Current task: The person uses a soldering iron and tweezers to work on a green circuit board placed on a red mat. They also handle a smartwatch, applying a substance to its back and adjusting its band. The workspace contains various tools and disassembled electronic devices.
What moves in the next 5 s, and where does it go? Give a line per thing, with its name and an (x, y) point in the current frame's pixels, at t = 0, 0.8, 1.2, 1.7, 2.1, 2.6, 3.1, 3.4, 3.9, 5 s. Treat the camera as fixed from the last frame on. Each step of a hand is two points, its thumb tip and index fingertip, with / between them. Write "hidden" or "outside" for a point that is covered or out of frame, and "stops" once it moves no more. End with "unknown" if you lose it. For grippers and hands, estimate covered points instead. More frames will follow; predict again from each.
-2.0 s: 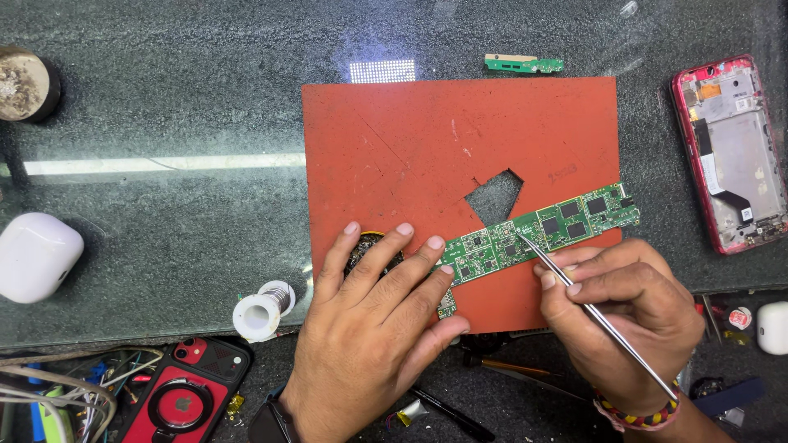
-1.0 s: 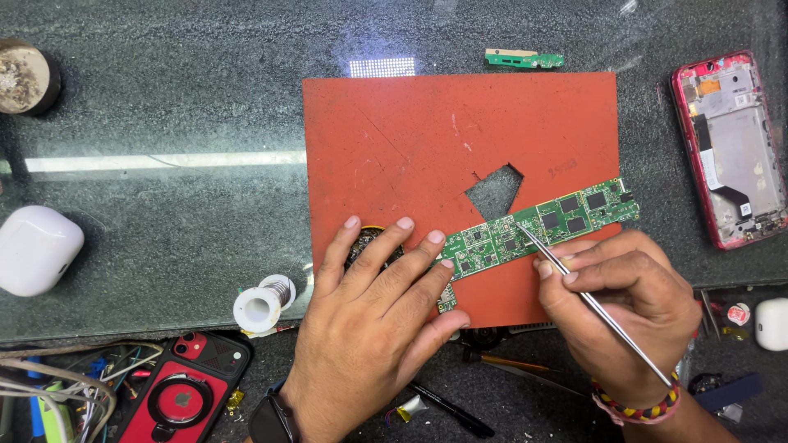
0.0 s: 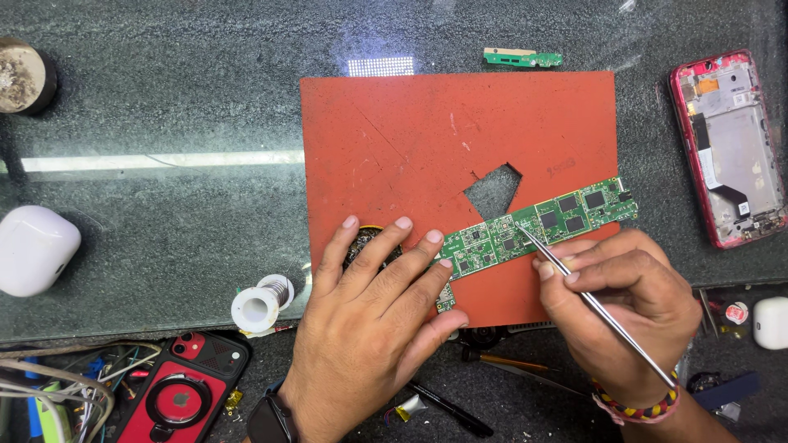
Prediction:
long green circuit board: (531, 229) (518, 236) (517, 237) (517, 236) (516, 235) (518, 234) (517, 231) (520, 226) (513, 219) (511, 219)
metal tweezers: (596, 305) (609, 323) (617, 331) (614, 325) (612, 330) (633, 321) (640, 312) (626, 313) (617, 321) (569, 356)
right hand: (548, 267)/(574, 282) (545, 279)/(582, 299) (544, 284)/(581, 300) (542, 279)/(574, 299) (538, 292)/(571, 292) (562, 275)/(592, 280) (575, 261)/(601, 269) (567, 263)/(594, 271) (546, 276)/(573, 282) (502, 318)/(533, 333)

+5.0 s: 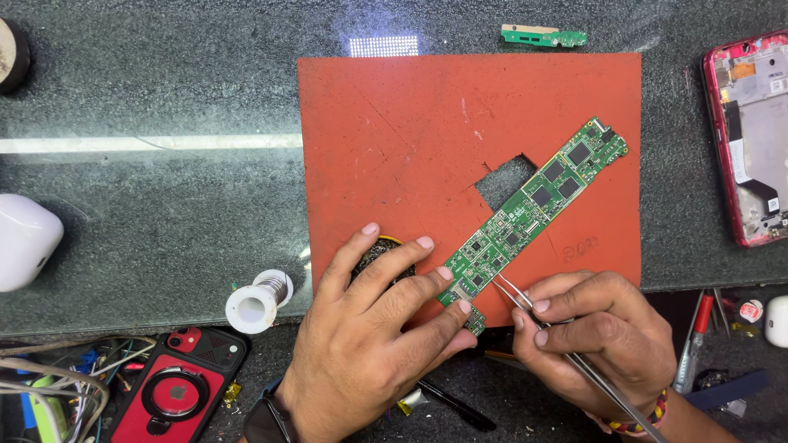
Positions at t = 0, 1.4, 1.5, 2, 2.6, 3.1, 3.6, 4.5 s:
metal tweezers: (581, 359) (576, 368) (576, 368) (579, 366) (576, 363) (571, 362) (562, 359) (560, 357)
right hand: (511, 316)/(544, 334) (499, 330)/(533, 341) (501, 329)/(533, 340) (502, 334)/(531, 341) (504, 331)/(532, 341) (502, 329)/(525, 337) (495, 324)/(519, 334) (492, 322)/(521, 333)

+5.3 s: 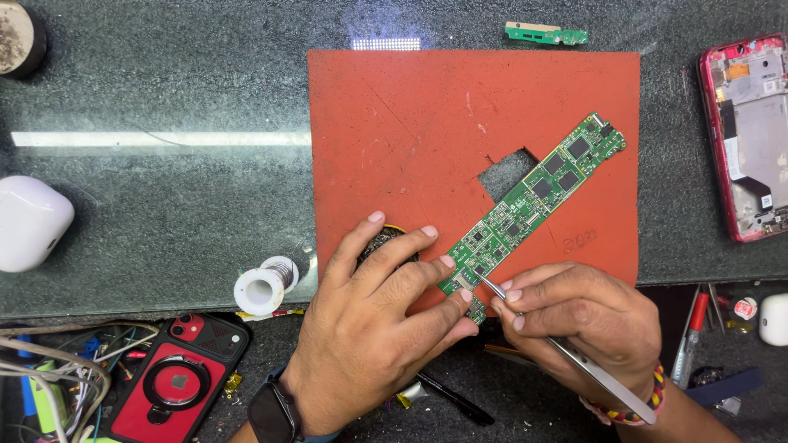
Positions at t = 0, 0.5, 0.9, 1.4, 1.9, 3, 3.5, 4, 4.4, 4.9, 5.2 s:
metal tweezers: (564, 347) (607, 348) (612, 338) (584, 341) (572, 342) (565, 341) stops
right hand: (496, 315)/(525, 321) (528, 305)/(565, 308) (536, 300)/(571, 301) (509, 308)/(543, 308) (504, 300)/(535, 309) (497, 302)/(530, 313) (498, 303)/(531, 315) (498, 300)/(530, 311) stops

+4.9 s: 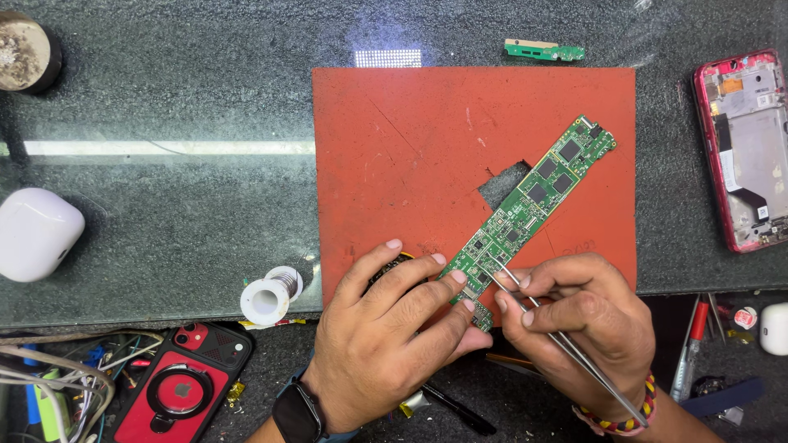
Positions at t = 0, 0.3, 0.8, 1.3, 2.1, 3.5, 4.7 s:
metal tweezers: (565, 343) (565, 346) (568, 344) (564, 347) (586, 333) (581, 333) (593, 327)
right hand: (501, 306)/(532, 316) (500, 307)/(532, 317) (500, 308)/(532, 319) (498, 311)/(528, 318) (514, 295)/(549, 304) (510, 293)/(544, 305) (513, 286)/(553, 299)

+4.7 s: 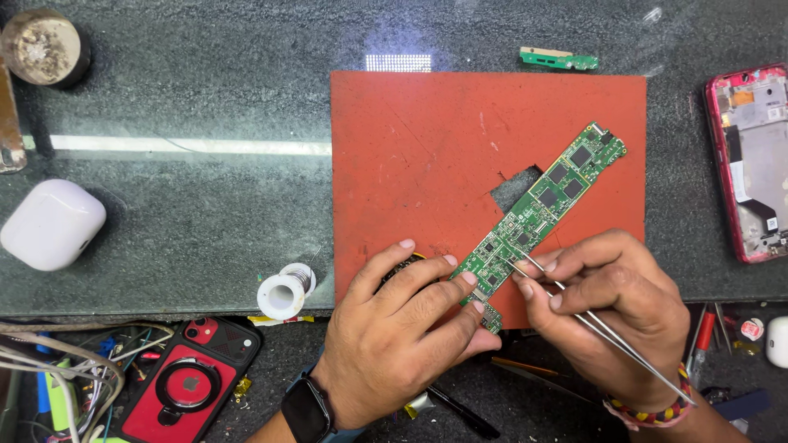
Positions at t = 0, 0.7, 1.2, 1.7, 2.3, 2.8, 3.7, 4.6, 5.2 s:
metal tweezers: (601, 327) (597, 325) (598, 325) (598, 326) (599, 326) (599, 326) (601, 326) (617, 340) (619, 335)
right hand: (521, 286)/(561, 299) (522, 284)/(560, 301) (520, 285)/(560, 302) (522, 285)/(561, 303) (523, 283)/(561, 299) (523, 282)/(559, 299) (528, 282)/(563, 299) (547, 298)/(584, 315) (548, 293)/(587, 311)

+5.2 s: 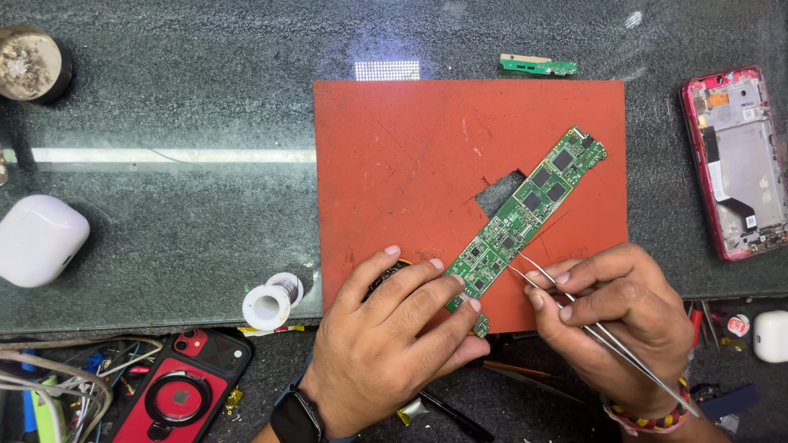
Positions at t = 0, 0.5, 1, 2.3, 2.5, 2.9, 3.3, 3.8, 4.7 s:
long green circuit board: (521, 220) (529, 235) (526, 237) stops
metal tweezers: (606, 338) (647, 319) (651, 318) (651, 317) (661, 312) (635, 320) (580, 363) (580, 368) (585, 368)
left hand: (482, 350)/(472, 309) (478, 353)/(462, 325) (481, 350)/(467, 309) (479, 354)/(468, 308) (482, 354)/(469, 308) (482, 355)/(463, 310) stops
right hand: (535, 298)/(574, 315) (573, 275)/(607, 291) (578, 274)/(615, 293) (577, 269)/(617, 293) (589, 262)/(625, 283) (571, 277)/(609, 289) (510, 331)/(552, 345) (510, 332)/(552, 348) (514, 325)/(557, 345)

